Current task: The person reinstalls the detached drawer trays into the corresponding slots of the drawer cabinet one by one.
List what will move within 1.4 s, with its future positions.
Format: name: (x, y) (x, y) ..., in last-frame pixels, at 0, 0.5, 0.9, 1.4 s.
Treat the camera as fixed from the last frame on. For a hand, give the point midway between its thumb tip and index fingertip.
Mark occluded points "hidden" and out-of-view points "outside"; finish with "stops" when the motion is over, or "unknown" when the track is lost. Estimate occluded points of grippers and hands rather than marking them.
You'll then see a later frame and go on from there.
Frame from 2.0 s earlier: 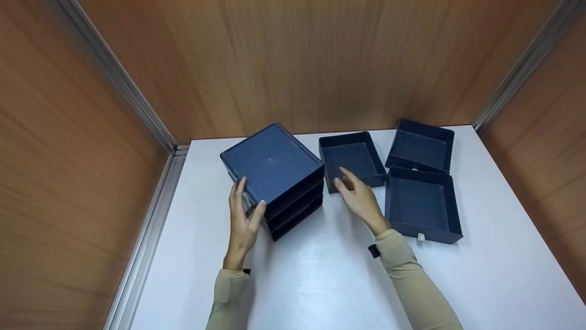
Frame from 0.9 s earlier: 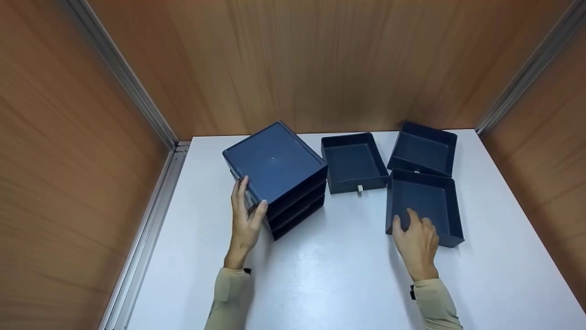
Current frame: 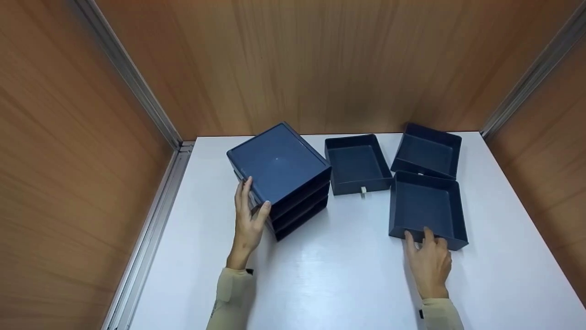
right hand: (412, 233) (414, 234) (417, 232) (424, 232)

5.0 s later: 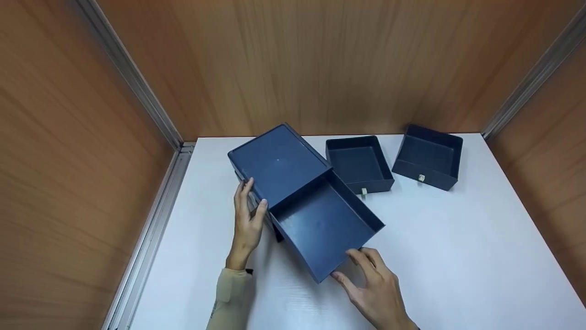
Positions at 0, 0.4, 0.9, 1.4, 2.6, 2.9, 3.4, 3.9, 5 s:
dark blue drawer tray: (323, 223) (319, 218) (317, 214) (314, 210) (309, 203) (310, 203) (308, 203) (303, 197) (301, 195)
right hand: (335, 265) (331, 257) (325, 247) (318, 238) (304, 220) (306, 229) (298, 237) (289, 227) (287, 217)

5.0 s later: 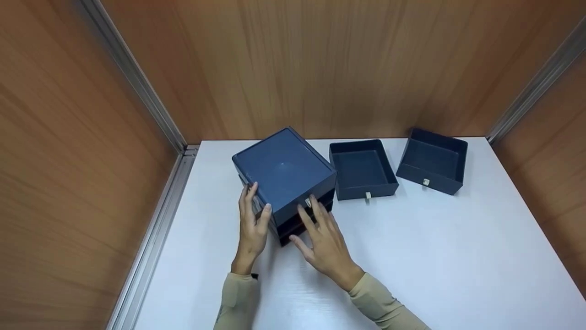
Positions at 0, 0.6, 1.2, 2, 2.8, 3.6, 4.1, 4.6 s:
dark blue drawer tray: (363, 170) (363, 170) (363, 170) (363, 170) (362, 169) (363, 173) (366, 179) (371, 191)
right hand: (291, 221) (319, 205) (339, 197) (348, 198) (354, 192) (356, 195) (361, 203) (367, 215)

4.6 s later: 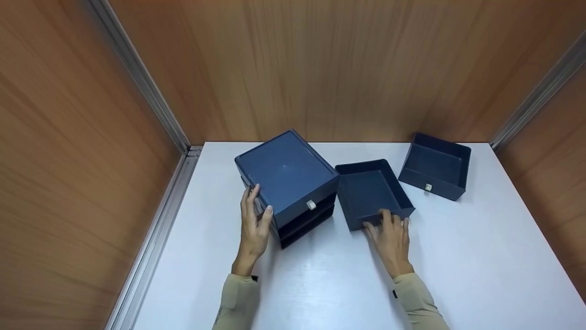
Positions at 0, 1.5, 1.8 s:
dark blue drawer tray: (373, 194) (383, 214) (384, 221)
right hand: (369, 219) (383, 249) (384, 256)

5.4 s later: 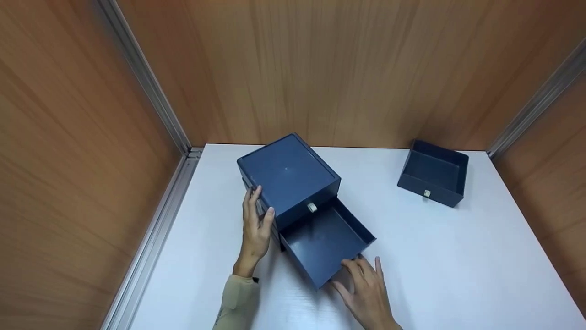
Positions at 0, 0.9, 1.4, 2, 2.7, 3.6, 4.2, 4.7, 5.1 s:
dark blue drawer tray: (324, 240) (319, 231) (319, 232) (316, 229) (311, 224) (308, 219) stops
right hand: (333, 274) (321, 257) (323, 266) (317, 256) (306, 242) (299, 234) (302, 236) (333, 222) (345, 217)

